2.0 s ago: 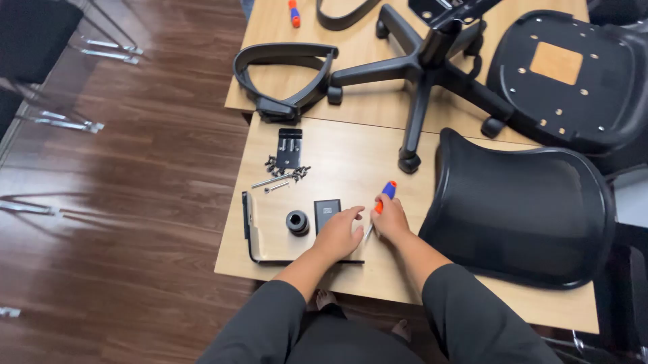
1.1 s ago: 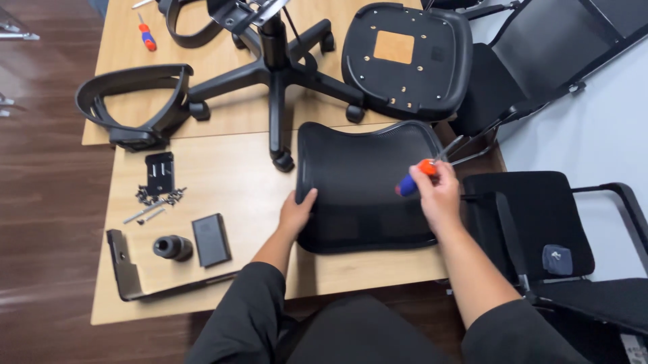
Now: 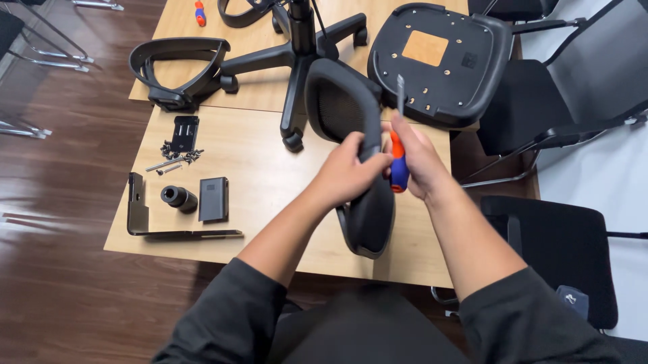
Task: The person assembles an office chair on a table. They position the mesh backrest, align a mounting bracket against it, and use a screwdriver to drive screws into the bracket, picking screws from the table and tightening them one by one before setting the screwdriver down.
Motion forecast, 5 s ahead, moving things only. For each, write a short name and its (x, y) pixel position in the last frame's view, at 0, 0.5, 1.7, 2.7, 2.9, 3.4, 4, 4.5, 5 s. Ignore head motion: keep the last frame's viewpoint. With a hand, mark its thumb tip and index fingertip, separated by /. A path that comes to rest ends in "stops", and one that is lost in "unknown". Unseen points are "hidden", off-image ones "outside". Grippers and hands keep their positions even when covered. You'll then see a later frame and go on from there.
orange and blue screwdriver: (398, 147) (435, 117) (440, 186) (373, 145) (320, 158) (237, 209) (241, 188) (245, 168) (306, 154)
black mesh backrest: (354, 152) (378, 145) (377, 154) (372, 139) stops
black L-shaped mounting bracket: (162, 236) (162, 236) (162, 236) (162, 236) (162, 236) (192, 223) (189, 219) (175, 206) (239, 185)
left hand: (388, 159)/(374, 144) (396, 151)/(402, 140) (326, 181)/(302, 168) (280, 186)/(272, 172) (210, 194)/(207, 190) (200, 214)/(189, 211) (209, 222)/(197, 203) (203, 219)/(196, 223) (259, 205)/(265, 207)
right hand: (392, 118)/(382, 132) (405, 125)/(412, 130) (427, 183)/(434, 186) (361, 148)/(367, 143) (309, 161)/(311, 157) (233, 222)/(235, 207) (255, 211)/(255, 213) (246, 174)/(245, 169) (289, 147)/(291, 152)

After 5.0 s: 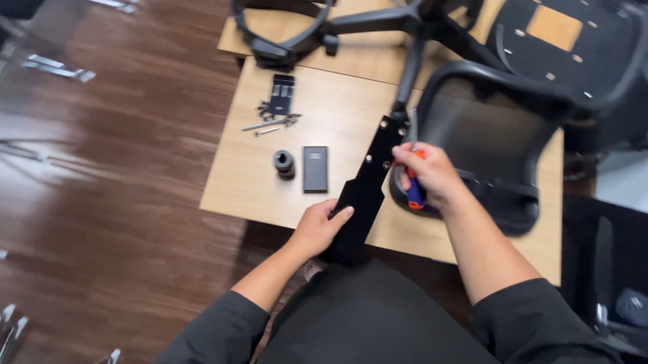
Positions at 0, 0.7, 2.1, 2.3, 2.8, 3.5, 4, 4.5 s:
orange and blue screwdriver: (416, 162) (480, 215) (478, 216) (480, 215) (483, 210) (484, 209) (481, 210) (496, 194)
black mesh backrest: (481, 145) (481, 145) (464, 144) (462, 143) (458, 142) stops
black L-shaped mounting bracket: (362, 198) (459, 229) (462, 216) (464, 216) (465, 213) (467, 212) (466, 210) (468, 206)
left hand: (350, 210)/(351, 210) (434, 234)/(438, 240) (453, 181)/(439, 187) (450, 180)/(435, 185) (451, 174)/(439, 178) (457, 171)/(443, 174) (455, 171)/(440, 177) (450, 173)/(445, 179)
right hand: (397, 151)/(396, 156) (461, 204)/(465, 215) (459, 202)/(470, 215) (461, 200)/(473, 215) (471, 195)/(464, 202) (470, 195)/(467, 198) (468, 196)/(465, 197) (479, 181)/(474, 187)

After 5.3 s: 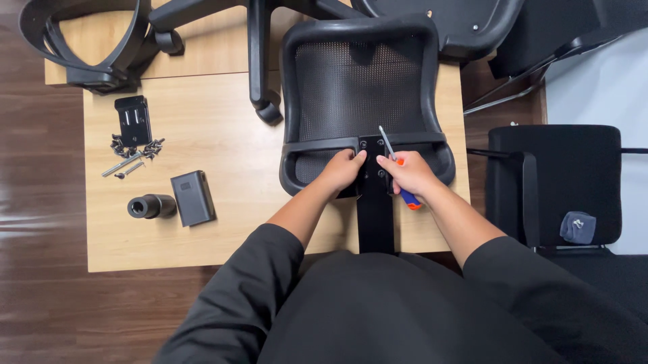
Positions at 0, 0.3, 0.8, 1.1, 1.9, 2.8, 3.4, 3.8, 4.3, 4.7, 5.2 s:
orange and blue screwdriver: (400, 166) (403, 166) (403, 160) (400, 154) (390, 142) (388, 145) (386, 147) (382, 146) (376, 145) (388, 147) (388, 145)
small dark screw: hidden hidden hidden hidden hidden hidden hidden (131, 136) (337, 145) (363, 143) (366, 146)
left hand: (365, 151)/(363, 164) (363, 155)/(363, 166) (361, 161)/(357, 170) (346, 164)/(347, 158) (295, 158)/(298, 153) (150, 151)/(142, 145) (157, 152)/(149, 146) (138, 138)/(130, 130) (338, 148)/(335, 135) (366, 148)/(365, 132) (358, 164)/(344, 158)
right hand: (378, 158)/(385, 172) (379, 157)/(389, 169) (382, 149)/(387, 165) (381, 152)/(396, 168) (367, 147)/(376, 139) (367, 150)/(373, 146) (365, 152)/(371, 146) (363, 153)/(366, 145) (360, 157)/(358, 140) (370, 143)/(365, 142) (368, 145)/(367, 149)

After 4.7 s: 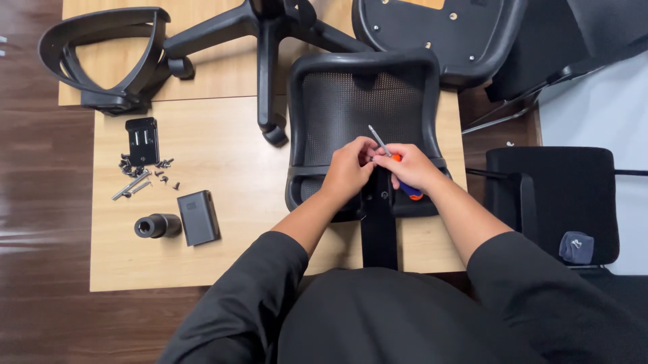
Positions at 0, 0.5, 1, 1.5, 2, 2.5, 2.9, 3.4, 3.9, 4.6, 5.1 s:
orange and blue screwdriver: (396, 162) (396, 160) (397, 165) (398, 170) (403, 169) (414, 168) (406, 168) (404, 168) (398, 163) (418, 162) (433, 150)
small dark screw: (372, 158) (374, 161) (377, 164) (380, 167) (384, 164) (389, 165) (383, 166) stops
left hand: (375, 162)/(375, 147) (367, 177)/(353, 171) (376, 184)/(367, 182) (379, 183)/(369, 177) (376, 183)/(369, 177) (377, 182)/(370, 178) (377, 182)/(366, 184) stops
right hand: (378, 158)/(373, 156) (376, 160)/(375, 163) (380, 162)/(376, 161) (383, 164)/(380, 169) (387, 165)/(383, 165) (399, 163)/(396, 160) (391, 165)/(387, 163) (388, 165)/(385, 163) (384, 164)/(385, 160) (414, 176)/(417, 148) (439, 158)/(453, 139)

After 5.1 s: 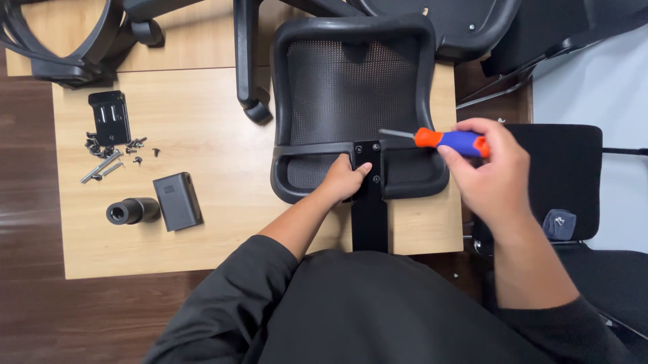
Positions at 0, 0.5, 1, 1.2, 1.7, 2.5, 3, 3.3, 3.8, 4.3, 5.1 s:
orange and blue screwdriver: (435, 140) (422, 150) (396, 147) (390, 142) (384, 144) (396, 141) (386, 144) (383, 143) (397, 142) (388, 143) (390, 146)
right hand: (442, 149)/(459, 127) (427, 159)/(438, 139) (411, 162)/(401, 136) (390, 149)/(408, 134) (382, 150)/(384, 132) (401, 135)/(427, 124) (390, 154)/(388, 132) (384, 150)/(386, 130) (396, 134)/(425, 120) (389, 135)/(415, 133) (388, 156)/(392, 122)

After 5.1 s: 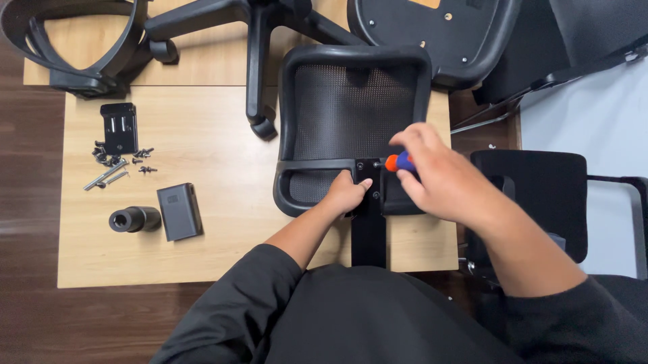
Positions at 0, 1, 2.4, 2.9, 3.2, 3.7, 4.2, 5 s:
right hand: (394, 171)/(397, 141) (394, 157)/(405, 152) (399, 158)/(433, 156) (396, 165)/(409, 148) (400, 170)/(409, 150) (396, 162)/(429, 151) (400, 170)/(410, 153) (402, 150)/(429, 154)

